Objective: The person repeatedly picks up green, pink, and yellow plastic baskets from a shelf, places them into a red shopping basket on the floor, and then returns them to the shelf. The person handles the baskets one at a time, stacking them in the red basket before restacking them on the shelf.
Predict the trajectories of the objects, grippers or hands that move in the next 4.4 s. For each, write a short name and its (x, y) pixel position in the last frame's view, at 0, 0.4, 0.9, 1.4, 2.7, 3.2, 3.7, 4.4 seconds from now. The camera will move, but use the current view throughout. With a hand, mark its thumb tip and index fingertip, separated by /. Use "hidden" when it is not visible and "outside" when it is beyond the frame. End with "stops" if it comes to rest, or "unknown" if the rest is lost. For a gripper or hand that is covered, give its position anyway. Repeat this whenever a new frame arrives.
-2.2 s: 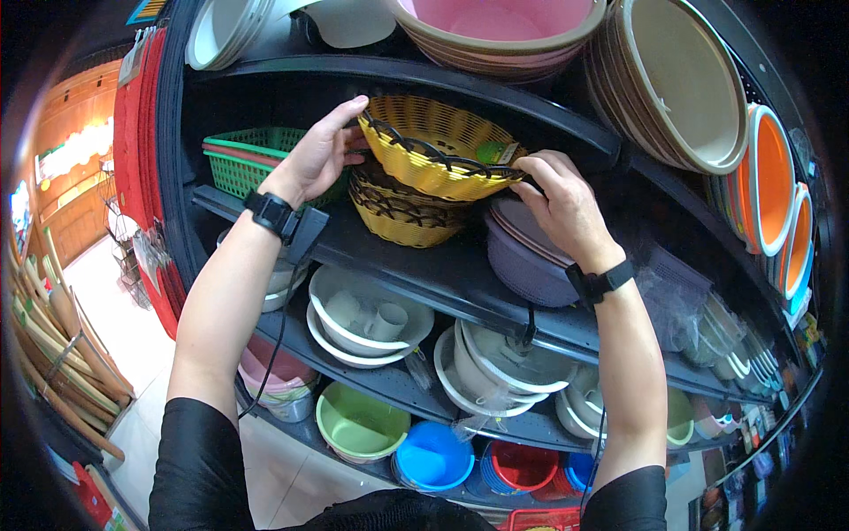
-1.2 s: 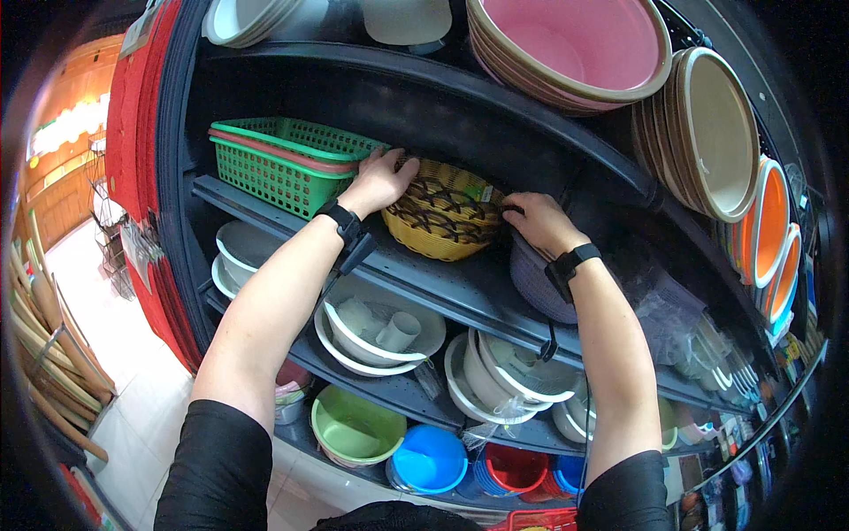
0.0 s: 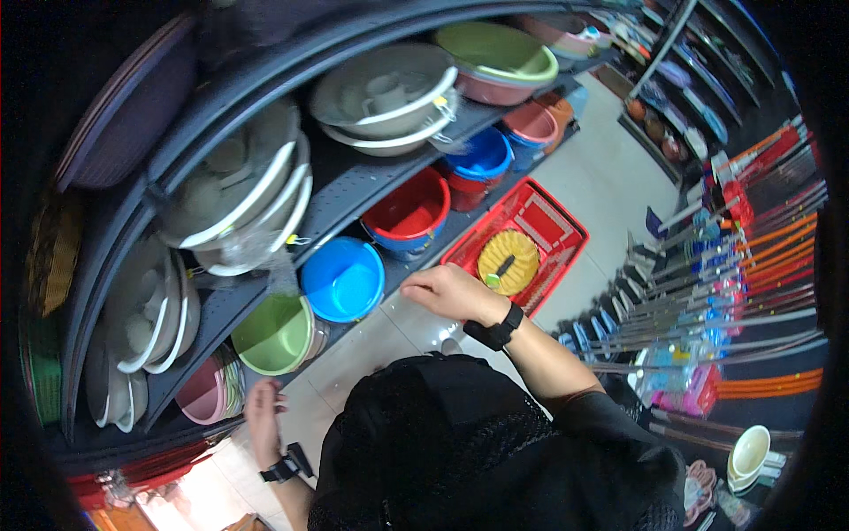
yellow woven basket with dark rim: (508, 262) (508, 262) (504, 268) (506, 262) (420, 326) (331, 385) (86, 424) hidden
left hand: (267, 385)/(273, 379) (369, 384)/(370, 380) (377, 428)/(379, 424) (376, 422)/(376, 420) (355, 321)/(378, 311) (296, 423)/(287, 397) (108, 496)/(88, 454) unknown
right hand: (409, 293)/(406, 292) (493, 297)/(489, 299) (481, 299)/(482, 297) (487, 295)/(487, 295) (451, 331)/(446, 312) (397, 396)/(377, 396) (139, 369)/(98, 396) unknown

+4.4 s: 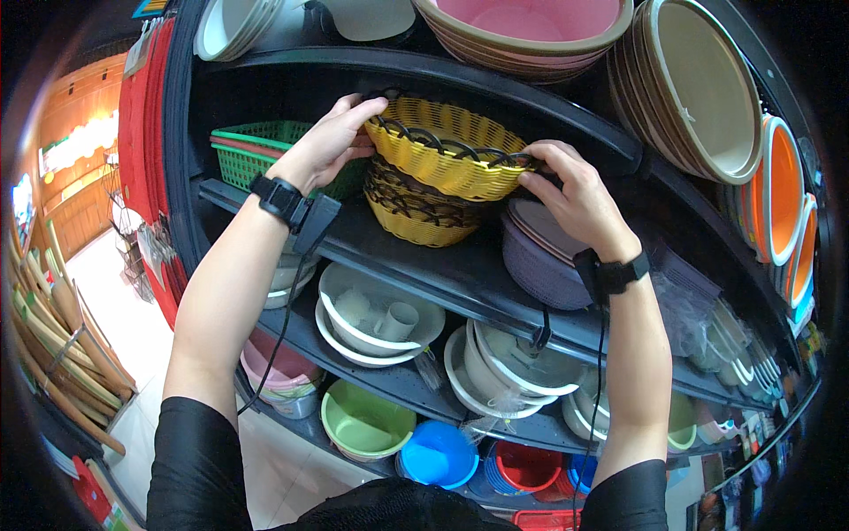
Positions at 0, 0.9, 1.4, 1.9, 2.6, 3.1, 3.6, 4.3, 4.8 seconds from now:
pink plastic colander: (547, 227) (547, 227) (547, 227) (547, 227) (563, 233) (566, 231) (583, 222) (558, 405) (592, 497)
left hand: (386, 99)/(374, 101) (411, 122)/(392, 120) (414, 194)/(406, 161) (494, 306)/(509, 270) (528, 295)/(545, 249) (530, 292)/(545, 249) (533, 292)/(544, 247) (430, 354)/(463, 361) (528, 510)/(533, 487)
right hand: (529, 179)/(530, 155) (518, 153)/(516, 128) (572, 233)/(561, 213) (601, 279)/(608, 262) (596, 255)/(604, 256) (590, 251)/(609, 239) (615, 254)/(641, 236) (599, 487)/(618, 479) outside/(637, 524)

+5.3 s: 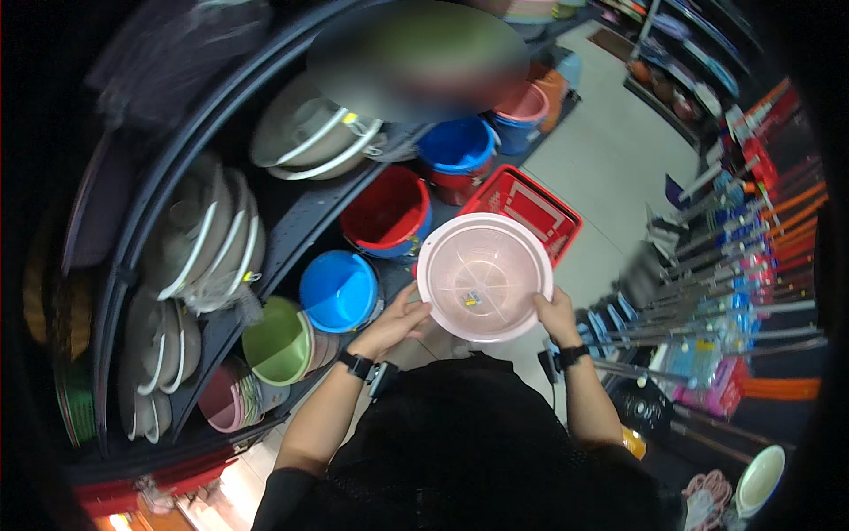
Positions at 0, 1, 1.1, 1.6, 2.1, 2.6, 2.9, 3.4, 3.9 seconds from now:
pink plastic colander: (86, 195) (86, 195) (86, 195) (86, 195) (86, 195) (86, 195) (86, 195) (76, 178) (51, 209)
left hand: (430, 306)/(419, 289) (379, 387)/(382, 383) (380, 386)/(383, 382) (385, 388)/(386, 383) (341, 334)/(341, 323) (147, 306)/(130, 286) (106, 255)/(75, 242) (115, 252)/(75, 237) (72, 274)/(69, 250)
right hand: (534, 296)/(533, 289) (527, 270)/(536, 267) (524, 268)/(534, 265) (515, 268)/(526, 254) (483, 245)/(479, 249) (214, 204)/(208, 194) (91, 196)/(83, 175) (73, 155)/(84, 133) (56, 186)/(42, 160)

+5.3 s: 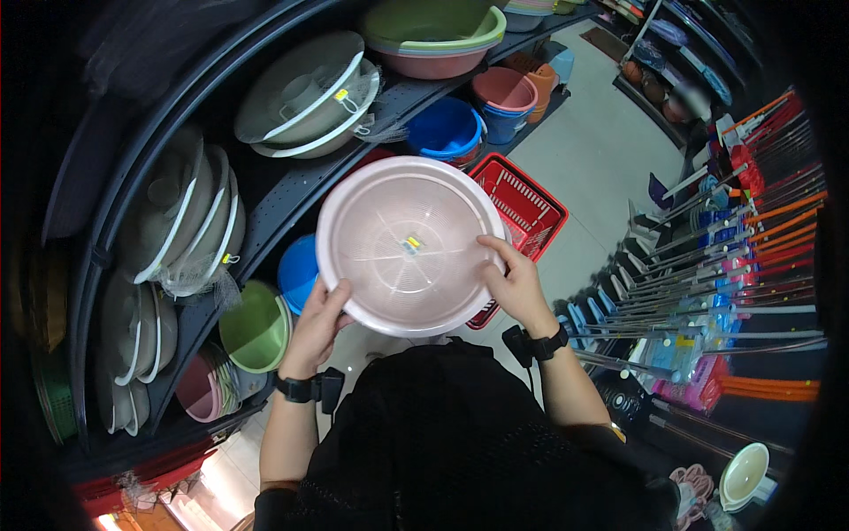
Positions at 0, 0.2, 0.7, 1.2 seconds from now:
pink plastic colander: (411, 246) (452, 251) (475, 247) (469, 246)
left hand: (343, 284)/(343, 265) (365, 291)/(359, 275) (352, 340)/(354, 332) (353, 345)/(356, 339)
right hand: (486, 268)/(481, 241) (510, 265)/(506, 245) (513, 252)/(512, 243) (496, 248)/(501, 235)

